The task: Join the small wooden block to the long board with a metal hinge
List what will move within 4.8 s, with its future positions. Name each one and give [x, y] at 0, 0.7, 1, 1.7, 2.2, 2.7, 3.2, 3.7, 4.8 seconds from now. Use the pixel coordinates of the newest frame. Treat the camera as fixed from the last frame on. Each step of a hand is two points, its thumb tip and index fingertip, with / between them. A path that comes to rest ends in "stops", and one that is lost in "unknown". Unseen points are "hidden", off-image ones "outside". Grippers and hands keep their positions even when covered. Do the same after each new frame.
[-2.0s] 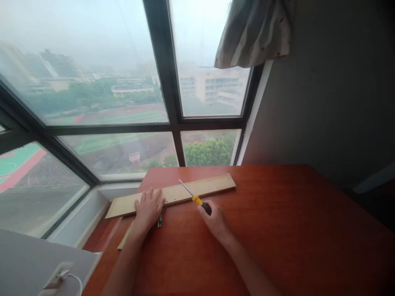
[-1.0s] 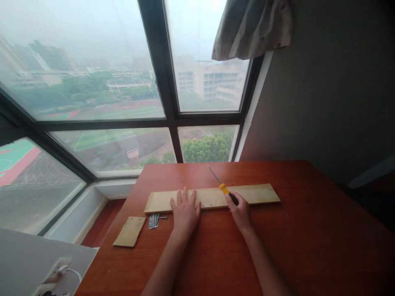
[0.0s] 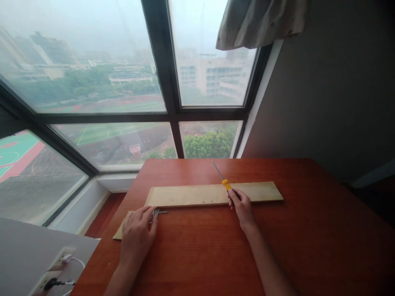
small wooden block: [120, 233] [116, 235] [117, 233] [163, 224] [185, 221] [183, 215] [192, 236] stops
metal hinge: [152, 216] [153, 217] [153, 215] hidden hidden [205, 217] [205, 217] stops
silver screw: [164, 212] [164, 212] [164, 212] [194, 213] [213, 213] [212, 211] [211, 207] stops
silver screw: [155, 214] [155, 214] [156, 214] hidden hidden [206, 216] [207, 216] [207, 217] [215, 221]
silver screw: [157, 214] [157, 214] [158, 214] hidden hidden [208, 217] [209, 216] [209, 216] [217, 223]
left hand: [156, 215]/[156, 208] [152, 215]/[153, 207] [154, 213]/[155, 206] [192, 212]/[196, 211] [212, 213]/[215, 207] [202, 226]/[207, 211] [205, 215]/[209, 212] [202, 215]/[204, 219] [202, 217]/[205, 220]

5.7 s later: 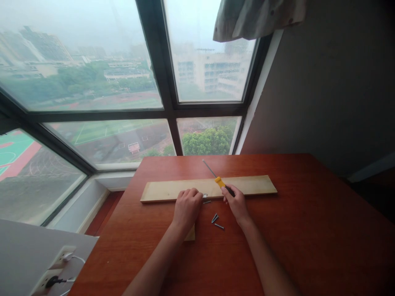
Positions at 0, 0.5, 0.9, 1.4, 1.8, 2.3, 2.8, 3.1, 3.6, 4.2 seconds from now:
silver screw: [207, 202] [207, 202] [207, 202] [203, 197] [200, 195] stops
left hand: [200, 198]/[201, 201] [204, 199]/[203, 201] [206, 200]/[205, 202] [205, 207]/[208, 209] [209, 200]/[211, 201] [198, 192]/[202, 192] [197, 194]/[202, 193] [197, 195]/[202, 194] [198, 193]/[201, 192] [222, 229]/[222, 229]

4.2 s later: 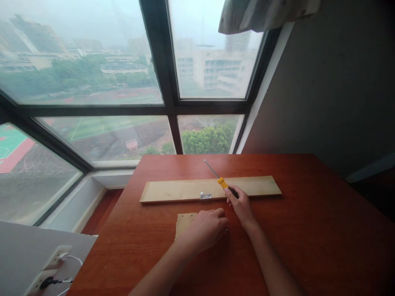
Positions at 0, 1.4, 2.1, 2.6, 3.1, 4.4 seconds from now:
silver screw: [226, 229] [209, 194] stops
left hand: [225, 230]/[225, 231] [208, 195]/[211, 193] [209, 195]/[211, 194] [207, 196]/[211, 192] [201, 196]/[203, 197] [200, 202]/[201, 186]
right hand: [226, 188]/[225, 190] [226, 188]/[224, 190] [225, 189]/[224, 190] [225, 188]/[224, 190] [225, 189]/[224, 190] [234, 187]/[231, 184]

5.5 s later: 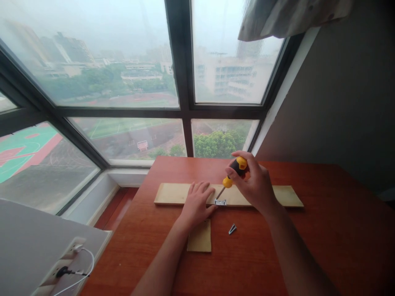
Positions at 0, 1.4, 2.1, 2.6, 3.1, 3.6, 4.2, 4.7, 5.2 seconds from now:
yellow and black screwdriver: [228, 181] [233, 182] [234, 183] stops
right hand: [228, 170]/[232, 157] [230, 170]/[234, 157] [231, 171]/[236, 160] [234, 176]/[237, 167] [234, 179]/[235, 164] [232, 177]/[237, 165] [237, 183]/[230, 162] [239, 180]/[233, 160] [238, 179]/[234, 157]

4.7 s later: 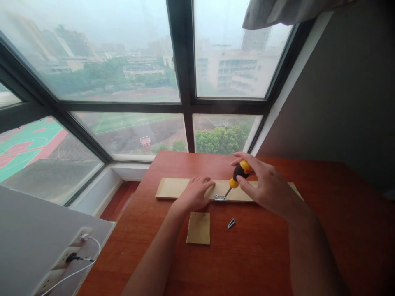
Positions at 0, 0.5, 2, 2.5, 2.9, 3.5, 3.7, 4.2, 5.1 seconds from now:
yellow and black screwdriver: [234, 183] [234, 182] [234, 182] [233, 183] [233, 183] [233, 184] [233, 184] [230, 180] [224, 185]
left hand: [209, 199]/[217, 188] [213, 206]/[217, 186] stops
right hand: [239, 176]/[233, 156] [238, 175]/[234, 153] [235, 172]/[236, 155] [231, 173]/[237, 158] [235, 175]/[236, 156] [231, 175]/[237, 158] [235, 179]/[233, 158] [233, 171]/[235, 156] [228, 180]/[224, 166]

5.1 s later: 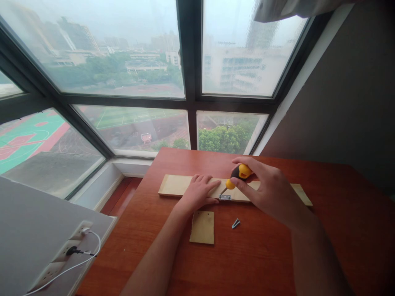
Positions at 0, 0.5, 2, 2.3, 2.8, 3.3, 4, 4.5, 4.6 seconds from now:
right hand: [235, 179]/[232, 164] [235, 193]/[227, 179] [228, 173]/[229, 158] [230, 172]/[230, 151] [230, 170]/[228, 153] [230, 168]/[232, 154] [231, 174]/[229, 154] stops

